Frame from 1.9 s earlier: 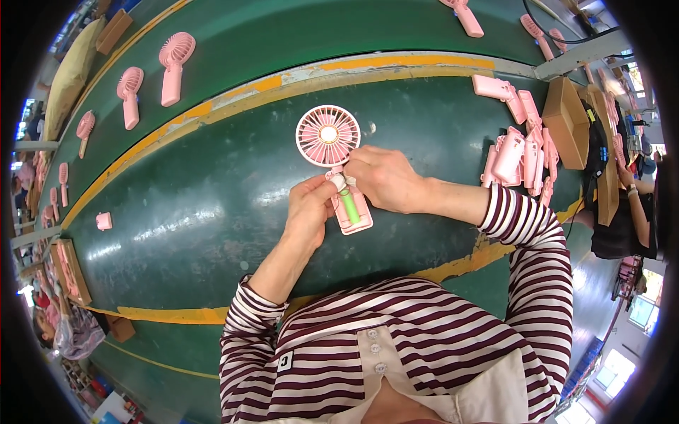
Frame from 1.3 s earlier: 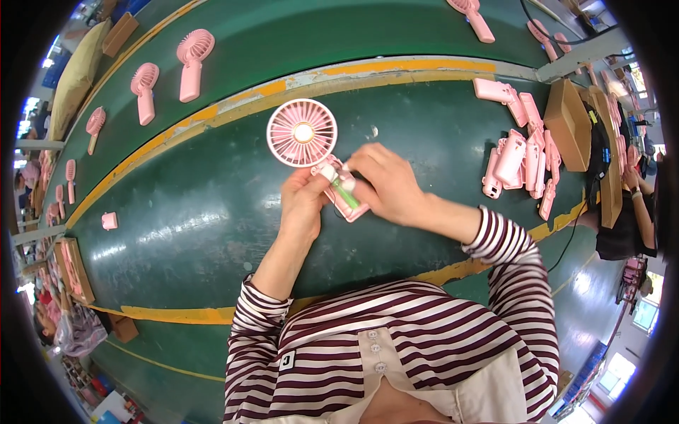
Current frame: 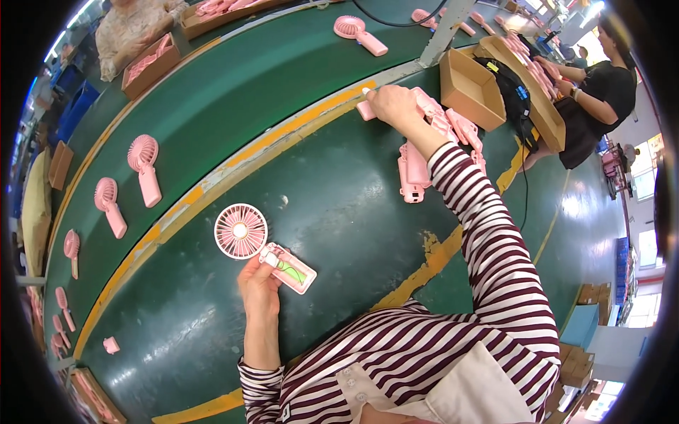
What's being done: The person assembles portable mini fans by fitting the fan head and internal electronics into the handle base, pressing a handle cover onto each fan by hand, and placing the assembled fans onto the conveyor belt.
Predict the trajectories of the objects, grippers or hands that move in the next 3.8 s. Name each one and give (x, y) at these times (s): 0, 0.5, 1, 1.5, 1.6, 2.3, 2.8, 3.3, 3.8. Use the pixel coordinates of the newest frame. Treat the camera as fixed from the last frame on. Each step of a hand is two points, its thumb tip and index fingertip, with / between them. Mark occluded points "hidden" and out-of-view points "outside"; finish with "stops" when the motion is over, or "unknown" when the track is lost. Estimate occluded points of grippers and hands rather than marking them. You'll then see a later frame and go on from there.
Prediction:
pink mini fan: (255, 244) (239, 257) (229, 260) (216, 262) (216, 262) (219, 262) (220, 261) (224, 237) (230, 243)
pink handle cover: (388, 103) (346, 139) (291, 236) (265, 272) (264, 272) (272, 276) (276, 276) (262, 258) (257, 265)
pink handle cover: (367, 109) (336, 116) (337, 123) stops
left hand: (271, 260)/(273, 248) (266, 261)/(271, 250) (265, 261)/(272, 252) (245, 255)/(267, 248) (245, 255)/(266, 248) (267, 250)/(277, 249) (260, 257)/(267, 247) (251, 261)/(252, 242) (236, 265)/(241, 246)
right hand: (365, 96)/(383, 103) (355, 154)/(363, 127) (308, 246)/(300, 212) (287, 280)/(275, 251) (286, 280)/(275, 250) (289, 286)/(279, 257) (281, 279)/(284, 271) (262, 283)/(260, 266) (255, 289)/(259, 276)

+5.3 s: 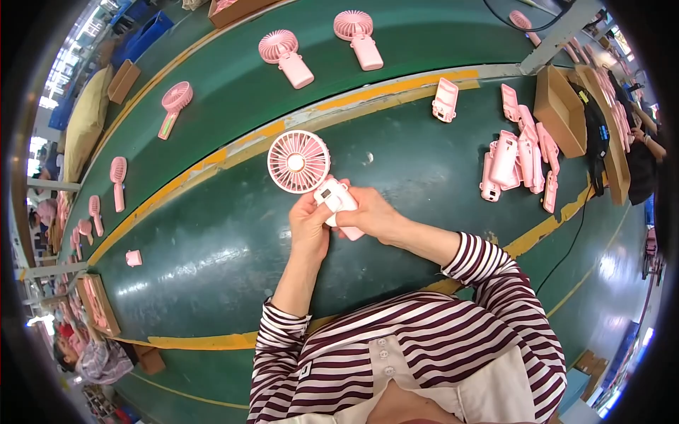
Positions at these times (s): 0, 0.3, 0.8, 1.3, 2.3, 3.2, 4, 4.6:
pink mini fan: (312, 180) (301, 185) (393, 44) (455, 22) (504, 27) stops
pink mini fan: (174, 106) (174, 106) (174, 106) (174, 106) (223, 127) (291, 202) (311, 249) (284, 250)
pink handle cover: (341, 207) (340, 209) (400, 88) (462, 47) (488, 41) stops
left hand: (336, 198)/(331, 177) (335, 199)/(333, 179) (323, 193)/(323, 177) (315, 187)/(315, 172) (261, 188)/(265, 166) (297, 237)/(282, 230) (283, 257)/(289, 240) (273, 238)/(298, 238)
right hand: (337, 219)/(330, 209) (338, 220)/(332, 209) (394, 90)/(394, 86) (449, 34)/(455, 39) (299, 128)/(309, 100) (298, 196)/(289, 165) (314, 238)/(317, 187) (329, 180)/(318, 142)

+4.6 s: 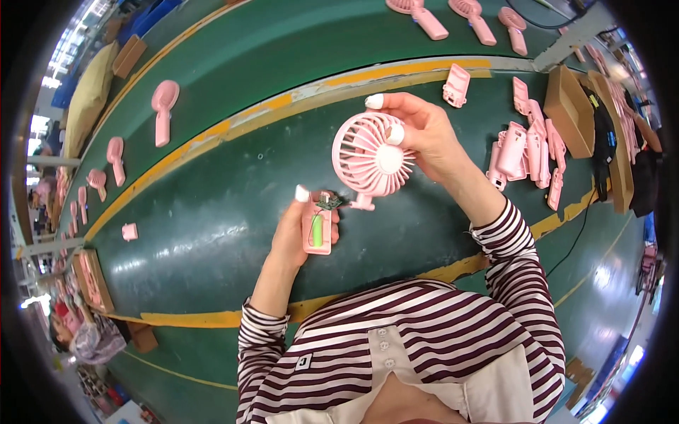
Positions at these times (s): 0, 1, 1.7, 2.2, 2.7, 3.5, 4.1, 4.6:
pink mini fan: (362, 175) (351, 154) (360, 175) (344, 183) (340, 174) (324, 169) (325, 167) (334, 164)
left hand: (308, 194)/(330, 197) (319, 203)/(322, 186) (297, 200)/(294, 177) (322, 225)/(328, 197) (336, 192)/(340, 191) (337, 193)/(344, 193) (326, 184)/(342, 176) (327, 180)/(345, 175)
right hand: (384, 132)/(373, 101) (358, 106)/(352, 97) (400, 177)/(407, 139) (354, 151)/(344, 126) (336, 136)/(331, 118) (340, 199)/(335, 192) (360, 202)/(359, 195) (365, 184)/(357, 178)

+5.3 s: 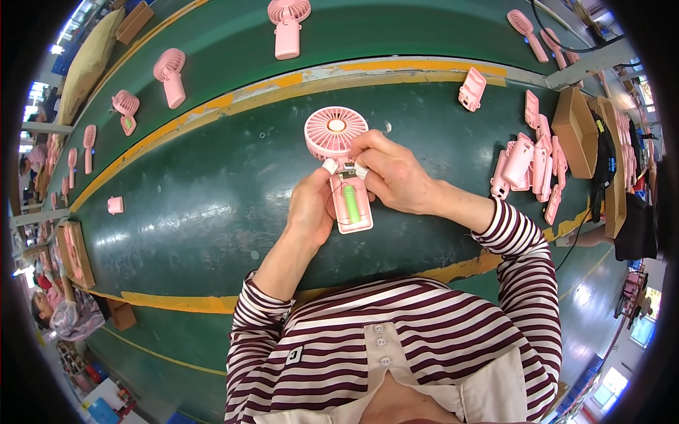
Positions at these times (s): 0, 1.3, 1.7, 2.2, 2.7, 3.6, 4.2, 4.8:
pink mini fan: (342, 157) (337, 159) (339, 162) (340, 163) (343, 165) (313, 151) (303, 152) (324, 156)
left hand: (328, 166)/(349, 164) (321, 175)/(341, 169) (342, 185)/(351, 178) (346, 186)/(353, 179) (346, 186)/(354, 182) (330, 166)/(336, 158) (323, 166)/(329, 159) (339, 173)/(340, 159)
right hand: (370, 168)/(361, 163) (360, 190)/(356, 179) (361, 195)/(359, 184) (363, 197)/(356, 185) (364, 194)/(361, 182) (354, 214)/(351, 192) (349, 212)/(346, 187) (351, 187)/(361, 156)

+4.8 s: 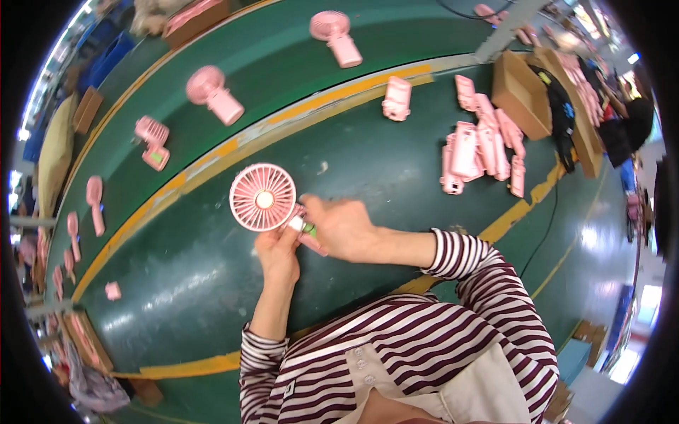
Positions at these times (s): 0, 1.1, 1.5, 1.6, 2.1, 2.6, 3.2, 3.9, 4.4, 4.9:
pink mini fan: (277, 209) (270, 235) (266, 236) (266, 235) (254, 235) (254, 235) (241, 237) (246, 231) (248, 224) (241, 208)
pink handle cover: (397, 99) (364, 186) (366, 183) (364, 189) (288, 255) (288, 255) (286, 252) (286, 245) (285, 240) (278, 231)
left hand: (295, 220)/(293, 207) (293, 239)/(299, 228) (291, 235)/(301, 227) (286, 233)/(300, 225) (271, 230)/(291, 223) (284, 227)/(300, 226) (277, 244)/(281, 221) (276, 239)/(283, 212) (277, 227)/(283, 207) (285, 210)/(283, 189)
right hand: (309, 229)/(309, 199) (380, 193)/(379, 150) (388, 196)/(380, 167) (381, 203)/(379, 171) (319, 261)/(310, 233) (315, 263)/(314, 243) (302, 265)/(305, 242) (289, 261)/(298, 237) (292, 248)/(298, 231) (290, 232)/(281, 219)

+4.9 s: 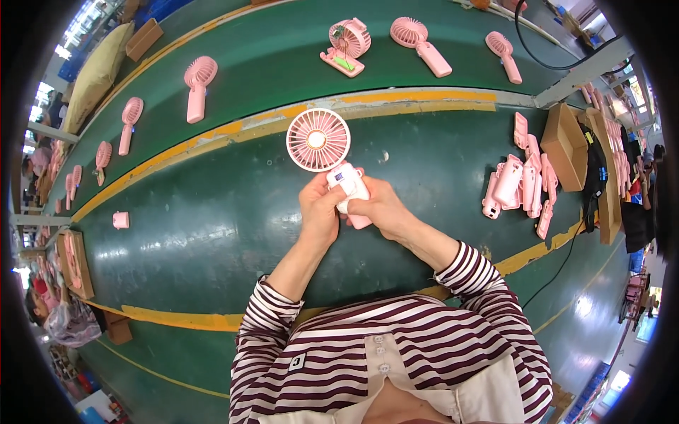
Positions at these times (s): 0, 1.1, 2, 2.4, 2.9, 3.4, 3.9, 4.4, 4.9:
pink mini fan: (328, 161) (299, 47) stops
pink mini fan: (347, 46) (358, 60) (382, 156) (347, 194) (343, 192) (325, 191) (334, 199) (324, 187) (321, 184)
pink handle cover: (351, 194) (288, 68) stops
left hand: (346, 182)/(347, 164) (341, 83)/(311, 54) (300, 193)/(332, 195) (342, 224)/(350, 204) (340, 206)/(345, 208) (324, 201)/(336, 203) (330, 218)/(344, 209) (326, 212)/(340, 195) (312, 201)/(331, 190)
right hand: (346, 204)/(338, 191) (370, 59)/(380, 31) (400, 123)/(394, 108) (339, 154)/(334, 143) (337, 154)/(335, 133) (348, 226)/(344, 221) (361, 228)/(356, 224) (354, 209)/(351, 201) (349, 217)/(348, 214)

